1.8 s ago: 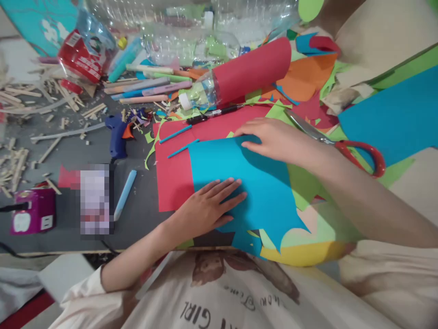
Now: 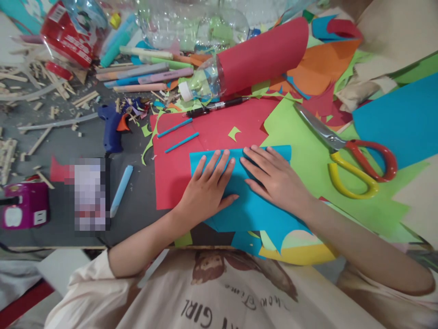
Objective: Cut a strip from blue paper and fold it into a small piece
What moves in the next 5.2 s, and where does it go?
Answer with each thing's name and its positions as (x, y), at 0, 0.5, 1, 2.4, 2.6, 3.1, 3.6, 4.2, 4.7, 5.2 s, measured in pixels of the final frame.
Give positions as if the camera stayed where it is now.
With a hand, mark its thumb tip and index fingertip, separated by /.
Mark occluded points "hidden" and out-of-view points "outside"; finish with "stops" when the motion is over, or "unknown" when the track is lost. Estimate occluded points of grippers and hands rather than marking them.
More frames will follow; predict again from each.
large blue paper sheet with a jagged edge: (245, 197) (245, 197) (245, 197) (246, 197) (245, 197) (243, 189) (245, 192) (246, 189) stops
left hand: (237, 195)/(234, 161) (237, 194)/(234, 160) (237, 194)/(234, 160) (240, 193)/(235, 159) (239, 192)/(234, 159) (208, 183)/(206, 155) (223, 173)/(225, 153) (214, 174)/(213, 152) (205, 177)/(204, 154) (207, 174)/(206, 155)
right hand: (246, 179)/(239, 160) (246, 179)/(238, 159) (246, 179)/(237, 157) (245, 179)/(236, 157) (246, 179)/(237, 158) (262, 177)/(256, 157) (255, 161)/(247, 149) (283, 161)/(272, 146) (286, 165)/(285, 146) (277, 148)/(273, 143)

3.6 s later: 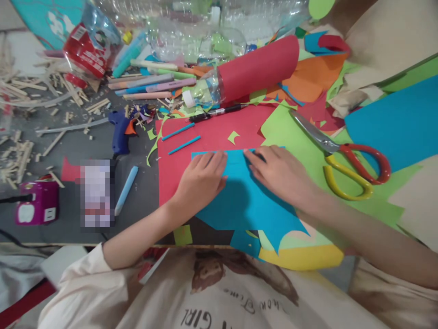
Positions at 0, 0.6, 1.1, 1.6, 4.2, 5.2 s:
large blue paper sheet with a jagged edge: (244, 193) (245, 190) (245, 189) (248, 190) (210, 88) (205, 87)
scissors with red and yellow handles: (338, 153) (338, 153) (338, 153) (338, 153) (291, 205) (288, 204)
left hand: (223, 174)/(225, 156) (214, 175)/(214, 154) (206, 178)/(205, 157) (208, 175)/(208, 157) (208, 157)/(210, 150) (209, 157)/(208, 147)
right hand: (253, 163)/(247, 152) (280, 164)/(270, 149) (283, 167)/(283, 149) (274, 151)/(271, 146) (276, 208)/(273, 210) (276, 211)/(265, 206)

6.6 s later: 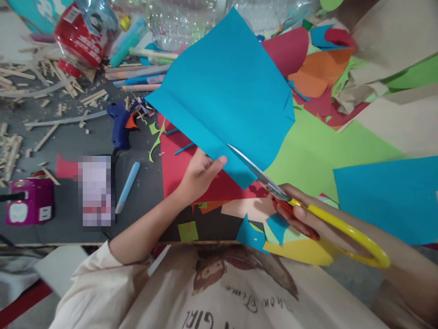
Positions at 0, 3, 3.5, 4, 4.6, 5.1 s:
large blue paper sheet with a jagged edge: (229, 94) (247, 117) (252, 123) (252, 123) (262, 133) (263, 131)
scissors with red and yellow handles: (293, 201) (291, 207) (288, 206) (285, 204) (282, 204) (280, 203)
left hand: (229, 156)/(227, 146) (223, 149)/(219, 142) (229, 158)/(224, 149) (225, 154)/(226, 147) (230, 160)/(225, 153) (228, 158)/(226, 147)

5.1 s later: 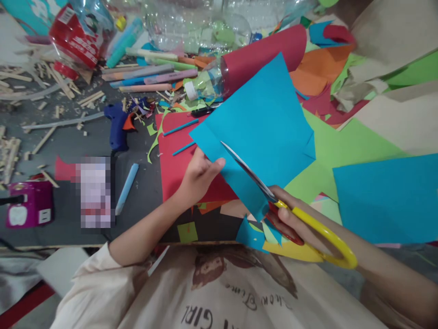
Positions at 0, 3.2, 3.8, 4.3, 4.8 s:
large blue paper sheet with a jagged edge: (261, 131) (294, 132) stops
wide blue paper strip: hidden (229, 186) (218, 161) (221, 167) (237, 152)
scissors with red and yellow handles: (279, 204) hidden (322, 162) (336, 139) (339, 138)
left hand: (226, 159)/(224, 148) (221, 150)/(207, 169) (214, 144)/(206, 143) (221, 148)/(208, 143) (234, 154)/(223, 138)

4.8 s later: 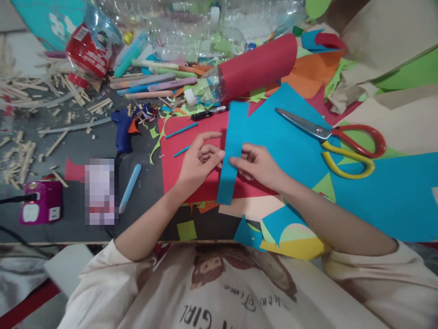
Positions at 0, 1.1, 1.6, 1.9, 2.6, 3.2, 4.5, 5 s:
wide blue paper strip: (233, 153) (225, 143) (236, 146) (235, 155) (229, 153) (228, 152) (233, 145) (232, 147)
left hand: (229, 155)/(220, 140) (187, 139)/(201, 131) (216, 155)/(220, 147) (222, 155)/(219, 143) (214, 153)/(218, 148) (214, 152)/(218, 148) (215, 152)/(219, 153) (217, 153)/(205, 122)
right hand: (224, 158)/(236, 163) (243, 138)/(243, 162) (238, 144)/(235, 167) (234, 152)/(238, 171) (234, 145)/(242, 168) (235, 144)/(239, 166) (239, 137)/(242, 164) (238, 140)/(241, 163)

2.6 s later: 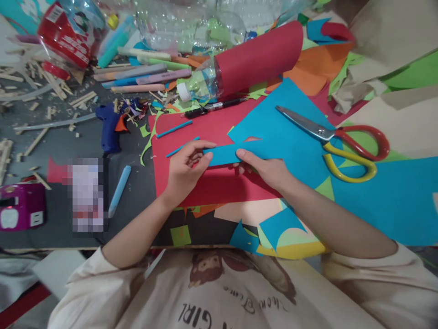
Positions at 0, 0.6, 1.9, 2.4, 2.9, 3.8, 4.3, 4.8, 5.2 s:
wide blue paper strip: (226, 155) (225, 155) (230, 147) (229, 150) (235, 149) (228, 158) (219, 165) (217, 163) (219, 157)
left hand: (210, 155)/(214, 150) (209, 154)/(214, 149) (210, 154)/(215, 156) (212, 156)/(199, 121) (216, 149)/(216, 156) (221, 156)/(222, 164) (218, 157)/(217, 162) (218, 163)/(225, 159) (200, 151)/(219, 154)
right hand: (232, 147)/(239, 171) (232, 147)/(236, 169) (237, 138)/(240, 167) (236, 142)/(239, 166) (241, 160)/(242, 171) (236, 161)/(236, 170) (230, 160)/(234, 166) (231, 158)/(233, 162) (234, 154)/(237, 161)

